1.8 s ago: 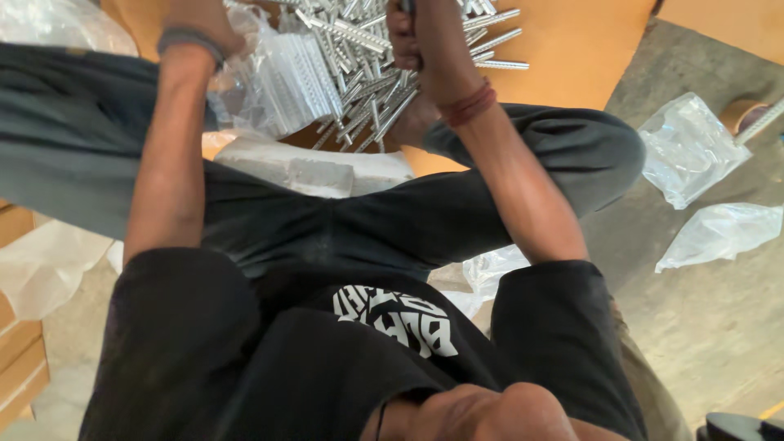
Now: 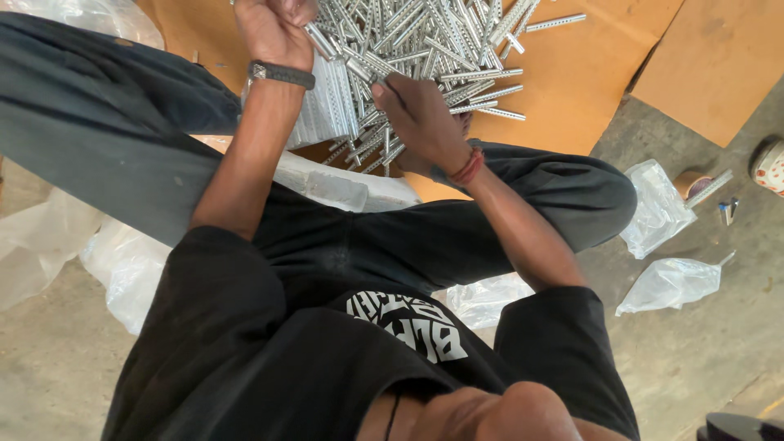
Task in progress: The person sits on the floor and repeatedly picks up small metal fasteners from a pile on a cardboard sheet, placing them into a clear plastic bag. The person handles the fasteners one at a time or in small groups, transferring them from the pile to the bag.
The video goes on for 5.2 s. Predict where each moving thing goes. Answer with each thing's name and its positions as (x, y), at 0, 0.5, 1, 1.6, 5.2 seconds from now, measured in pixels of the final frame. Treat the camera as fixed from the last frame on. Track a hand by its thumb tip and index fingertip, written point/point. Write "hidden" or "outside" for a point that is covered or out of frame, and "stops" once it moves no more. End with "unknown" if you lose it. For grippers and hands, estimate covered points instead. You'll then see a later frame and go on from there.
dark metal hand tool: (377, 82) (361, 96) (439, 29) (439, 51) (397, 66)
right hand: (376, 85)/(392, 107) (372, 76)/(370, 115) (449, 8)/(429, 35) (454, 36)/(431, 33) (395, 57)/(387, 83)

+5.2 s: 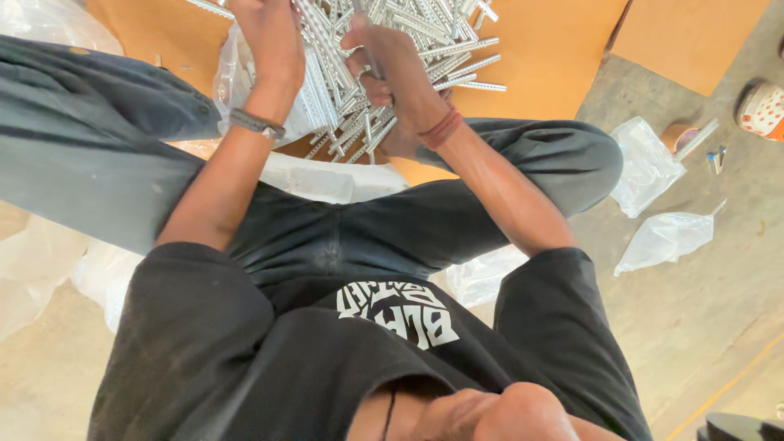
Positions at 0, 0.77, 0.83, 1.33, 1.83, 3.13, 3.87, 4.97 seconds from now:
dark metal hand tool: (364, 37) (384, 51) (380, 50) (371, 24) (414, 32) hidden hidden (378, 42)
clear plastic bag of metal tubes: (270, 83) (270, 83) (270, 83) (270, 83) (270, 83) (308, 107) (300, 109) (291, 102)
bunch of perforated metal tubes: (312, 31) (357, 44) (346, 39) (328, 11) (350, 18) hidden hidden hidden
left hand: outside (350, 28)/(358, 42) (336, 19)/(344, 28) outside/(324, 6) (348, 22)/(337, 14) (280, 96)/(278, 79) (317, 84)/(308, 76) (309, 4)/outside
right hand: (360, 27)/(356, 57) (356, 61)/(363, 60) (359, 57)/(364, 59) (382, 42)/(376, 62) (405, 40)/(426, 53) (437, 50)/(446, 62) (402, 51)/(413, 61) (374, 59)/(391, 70)

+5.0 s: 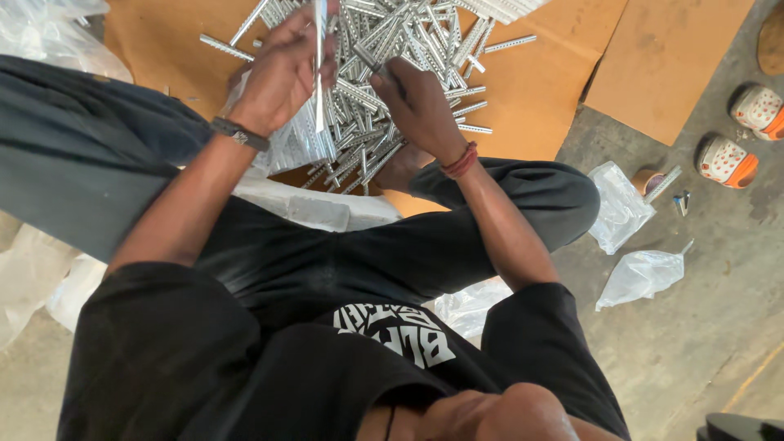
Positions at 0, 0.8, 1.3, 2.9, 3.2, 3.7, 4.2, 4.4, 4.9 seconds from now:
dark metal hand tool: (377, 67) (355, 136) (441, 68) (341, 99) (343, 106) (353, 123) (340, 151) (336, 160) (340, 151)
bunch of perforated metal tubes: hidden hidden hidden (279, 26) (293, 34) (276, 30) hidden hidden hidden
right hand: (374, 81)/(389, 93) (361, 116)/(361, 148) (445, 55)/(436, 69) (344, 105)/(357, 127) (342, 108)/(346, 132) (352, 121)/(369, 132) (349, 171)/(363, 176) (345, 171)/(359, 174) (350, 160)/(364, 166)

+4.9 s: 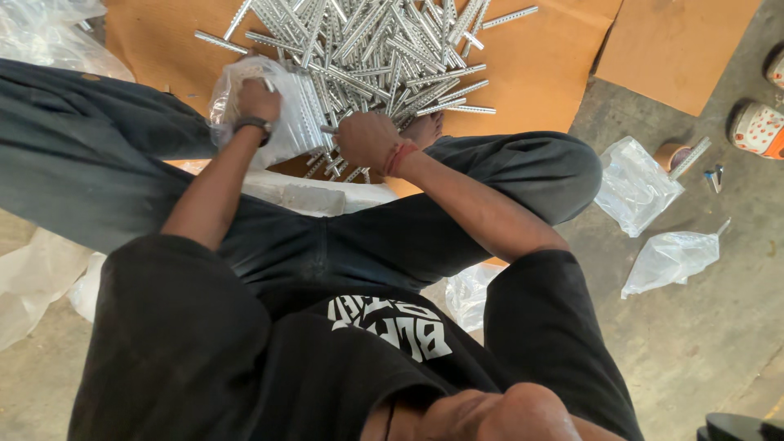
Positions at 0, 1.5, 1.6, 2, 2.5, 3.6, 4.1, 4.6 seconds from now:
dark metal hand tool: (330, 130) (357, 9) (359, 12) (362, 89) hidden hidden outside outside
bunch of perforated metal tubes: (268, 85) (319, 21) (314, 19) (297, 62) hidden hidden hidden hidden
left hand: (274, 78)/(256, 73) (316, 24)/(337, 18) (315, 26)/(332, 15) (327, 77)/(318, 74) (358, 57)/(343, 58) (626, 418)/(776, 261) unknown
right hand: (340, 139)/(356, 145) (355, 19)/(372, 23) (362, 24)/(374, 22) (349, 81)/(367, 102) outside/(437, 10) (408, 2)/(421, 17) outside/(422, 5) (406, 5)/(424, 16)

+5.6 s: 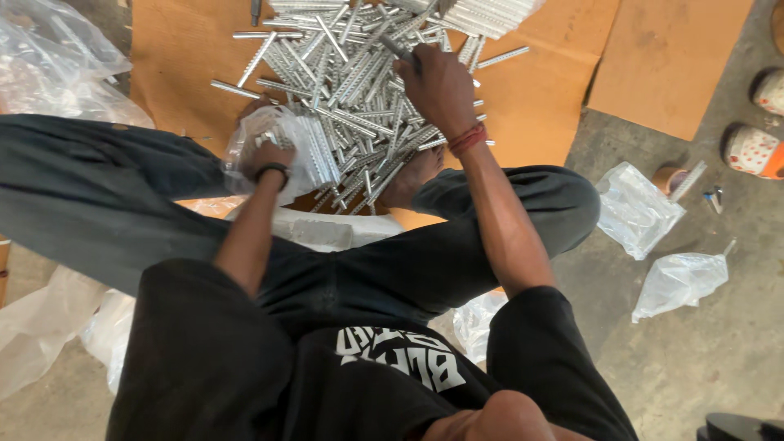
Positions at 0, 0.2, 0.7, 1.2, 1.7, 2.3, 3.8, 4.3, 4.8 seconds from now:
dark metal hand tool: (401, 51) (389, 52) (366, 101) (328, 97) (337, 97) (405, 67) (354, 70) (324, 116) (329, 127)
bunch of perforated metal tubes: hidden (266, 98) (225, 22) (251, 15) (275, 30) hidden hidden hidden hidden
bunch of perforated metal tubes: hidden hidden hidden hidden hidden hidden (266, 107) (266, 76) (263, 85)
left hand: (292, 144)/(275, 139) (275, 130)/(267, 125) (225, 50)/(223, 60) outside (246, 16)/(274, 24) (302, 45)/(292, 31) (263, 72)/(269, 62) (222, 41)/(236, 25) (208, 54)/(224, 48)
right hand: (395, 58)/(416, 69) (386, 61)/(408, 71) (352, 104)/(376, 115) (329, 114)/(351, 131) (334, 108)/(339, 124) (409, 61)/(396, 81) (361, 83)/(360, 107) (328, 130)/(350, 144) (324, 135)/(342, 145)

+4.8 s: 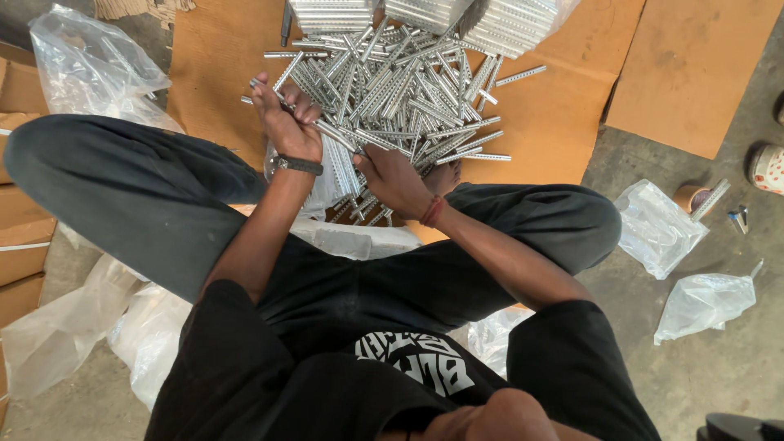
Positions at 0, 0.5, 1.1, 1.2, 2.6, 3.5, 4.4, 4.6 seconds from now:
dark metal hand tool: (359, 152) (364, 156) (405, 97) (400, 98) (393, 90) (386, 143) (428, 92) (421, 93)
bunch of perforated metal tubes: (300, 113) (312, 83) hidden hidden hidden hidden hidden hidden
bunch of perforated metal tubes: hidden hidden hidden hidden (352, 101) (340, 122) hidden hidden
left hand: (255, 86)/(269, 81) (280, 42)/(295, 49) (309, 151)/(307, 140) (308, 148)/(305, 141) (369, 90)/(350, 109) (361, 116)/(358, 122) (312, 151)/(315, 149) (322, 143)/(323, 142)
right hand: (355, 159)/(370, 167) (374, 145)/(373, 175) (413, 92)/(400, 116) (407, 93)/(395, 117) (398, 105)/(410, 119) (381, 145)/(394, 156) (426, 101)/(444, 109) (419, 102)/(438, 112)

